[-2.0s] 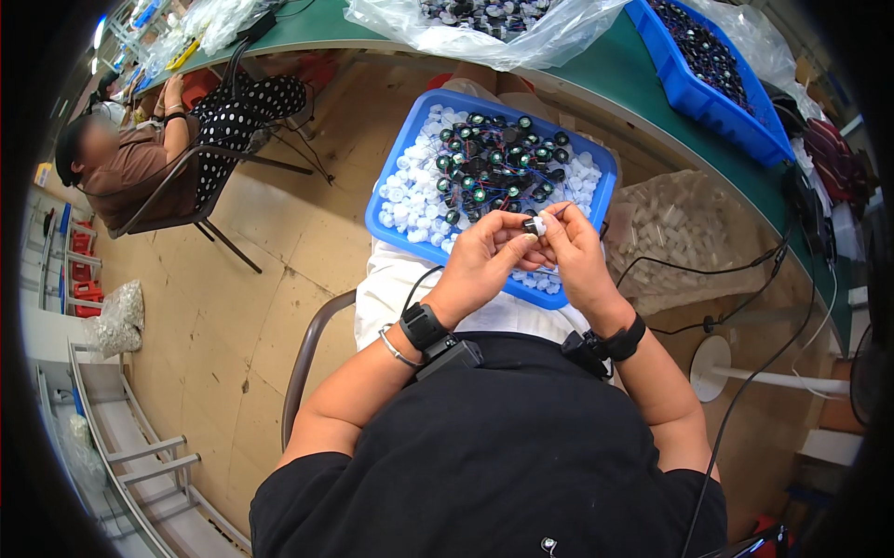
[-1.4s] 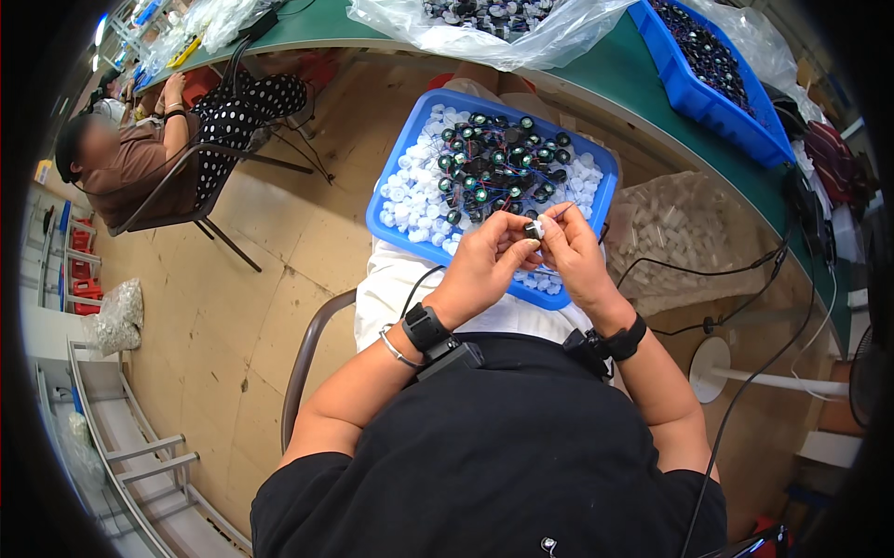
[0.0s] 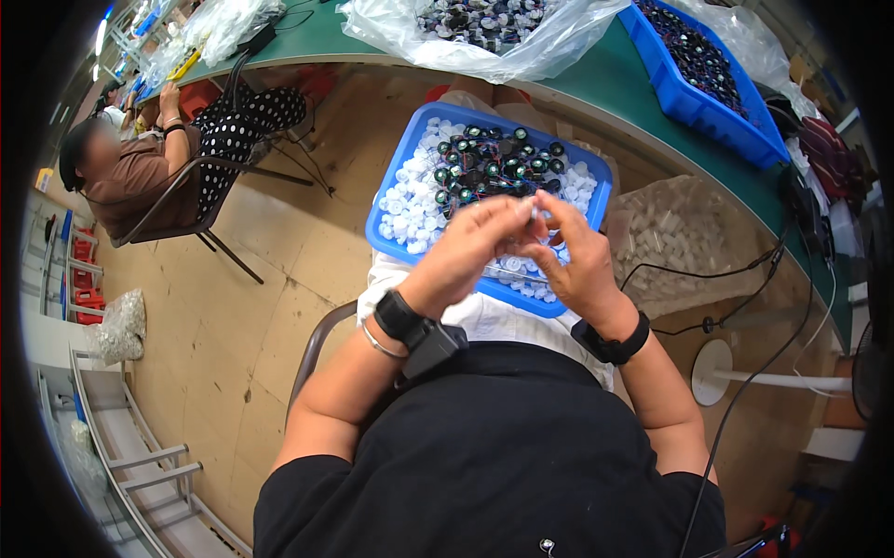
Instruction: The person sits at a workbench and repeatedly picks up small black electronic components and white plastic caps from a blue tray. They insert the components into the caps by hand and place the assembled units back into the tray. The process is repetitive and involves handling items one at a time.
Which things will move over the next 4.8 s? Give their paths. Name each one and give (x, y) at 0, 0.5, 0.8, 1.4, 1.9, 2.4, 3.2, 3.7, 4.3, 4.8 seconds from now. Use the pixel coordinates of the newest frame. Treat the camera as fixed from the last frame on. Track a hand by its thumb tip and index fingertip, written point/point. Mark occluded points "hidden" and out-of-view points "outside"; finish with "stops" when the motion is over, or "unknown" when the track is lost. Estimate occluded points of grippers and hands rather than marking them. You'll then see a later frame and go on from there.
black component with white cap: (531, 209) (513, 76) hidden hidden hidden hidden hidden hidden hidden hidden
black wired component: hidden (529, 229) (536, 237) (552, 242) (570, 249) (566, 254) (560, 258) (557, 259) (553, 253) (549, 249)
white plastic cap: hidden hidden hidden hidden (510, 223) (513, 233) (514, 238) stops
left hand: (522, 203)/(542, 216) (510, 54)/(518, 58) (504, 268)/(512, 255) (520, 262)/(523, 254) (496, 216)/(517, 207) (500, 226)/(514, 219) (499, 229)/(510, 222) (505, 232)/(513, 226) stops
right hand: (528, 241)/(541, 206) (537, 242)/(534, 227) (539, 246)/(538, 231) (557, 222)/(554, 218) (548, 235)/(550, 233) (547, 243)/(550, 243) (541, 247)/(543, 247) stops

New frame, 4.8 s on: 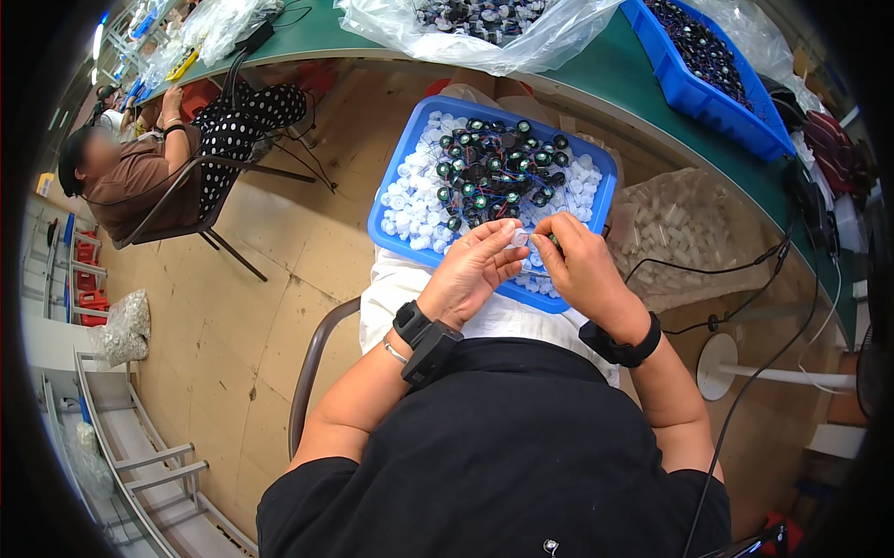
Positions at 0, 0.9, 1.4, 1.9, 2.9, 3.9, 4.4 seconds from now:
black wired component: (553, 243) (550, 252) (554, 244) (543, 249) (540, 249) (531, 233) (530, 232)
white plastic cap: (520, 237) (521, 238) (522, 237) (527, 247) (538, 240) (539, 231) (540, 231)
left hand: (507, 229)/(515, 224) (507, 228)/(515, 223) (509, 230)/(517, 224) (528, 250)/(528, 235) stops
right hand: (540, 239)/(545, 236) (535, 247)/(545, 244) (536, 241)/(537, 243) (535, 246)/(534, 248) (543, 226)/(549, 229) stops

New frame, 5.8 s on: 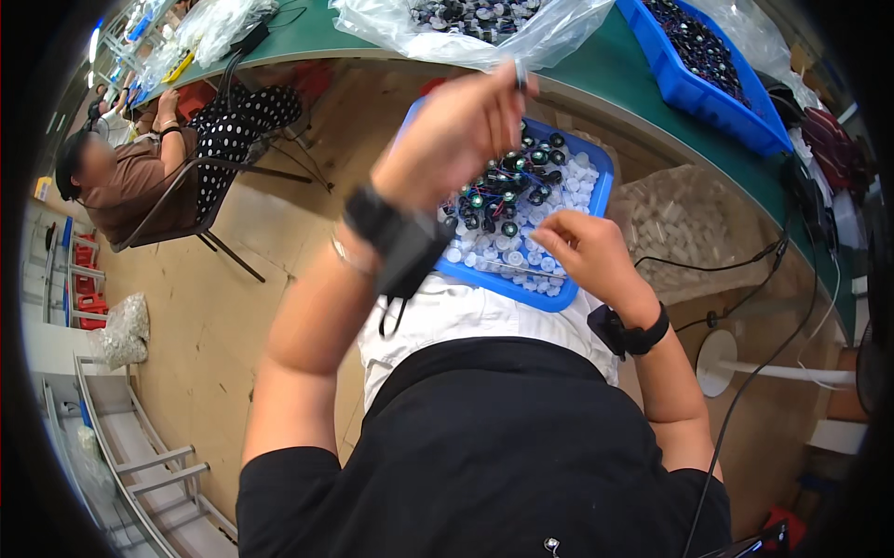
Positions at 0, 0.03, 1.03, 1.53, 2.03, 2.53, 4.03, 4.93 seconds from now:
black wired component: (521, 81) (482, 21) hidden hidden hidden hidden hidden hidden
white plastic cap: (520, 68) (499, 22) hidden hidden hidden hidden hidden hidden
metal tweezers: (531, 271) (531, 271) (573, 186) (581, 183) (603, 175) hidden hidden hidden
left hand: (497, 76)/(528, 101) (481, 35)/(519, 55) (450, 241)/(446, 229) (462, 253)/(454, 239) (458, 248)/(452, 227) (458, 242)/(457, 227) (505, 229)/(510, 224) (540, 246)/(545, 243)
right hand: (537, 246)/(547, 232) (539, 253)/(547, 241) (573, 209)/(585, 206) (658, 554)/(522, 535) outside (486, 320)/(504, 318) (519, 228)/(532, 224) (538, 262)/(542, 265)

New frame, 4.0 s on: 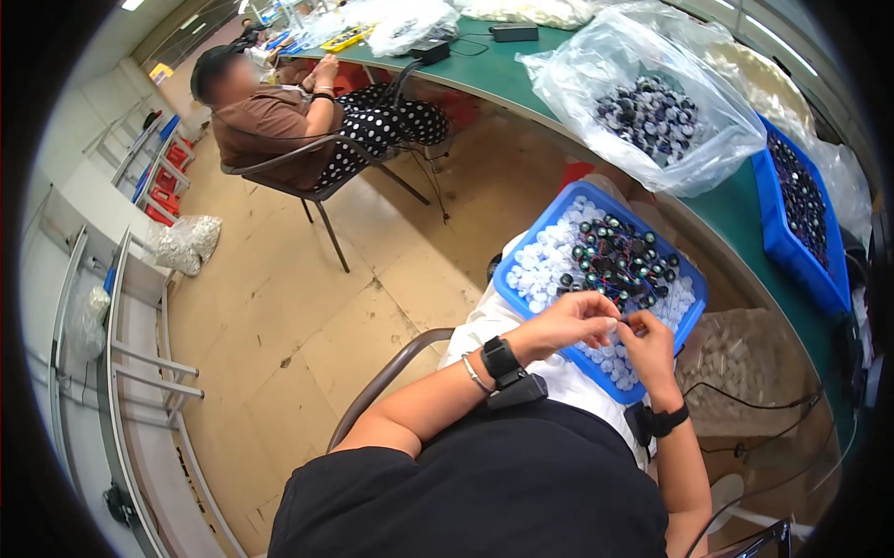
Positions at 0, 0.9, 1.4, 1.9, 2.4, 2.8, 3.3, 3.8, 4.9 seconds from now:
black wired component: (626, 321) hidden hidden hidden (656, 352) (646, 356) stops
white plastic cap: (612, 325) (620, 313) (625, 305) (635, 309) (611, 324) stops
left hand: (614, 322)/(618, 318) (637, 344)/(640, 344) (625, 305)/(628, 306) (627, 297)/(637, 296) (603, 311)/(621, 313) (603, 314)/(622, 317) (603, 317)/(619, 314) (606, 322)/(619, 321) (608, 323)/(618, 320)
right hand: (618, 324)/(629, 324) (629, 357)/(630, 361) (647, 330)/(647, 332) (660, 320)/(660, 326) (637, 333)/(639, 332) (634, 340)/(638, 344) (631, 342)/(637, 347) (628, 342)/(633, 345) (626, 341)/(632, 337)

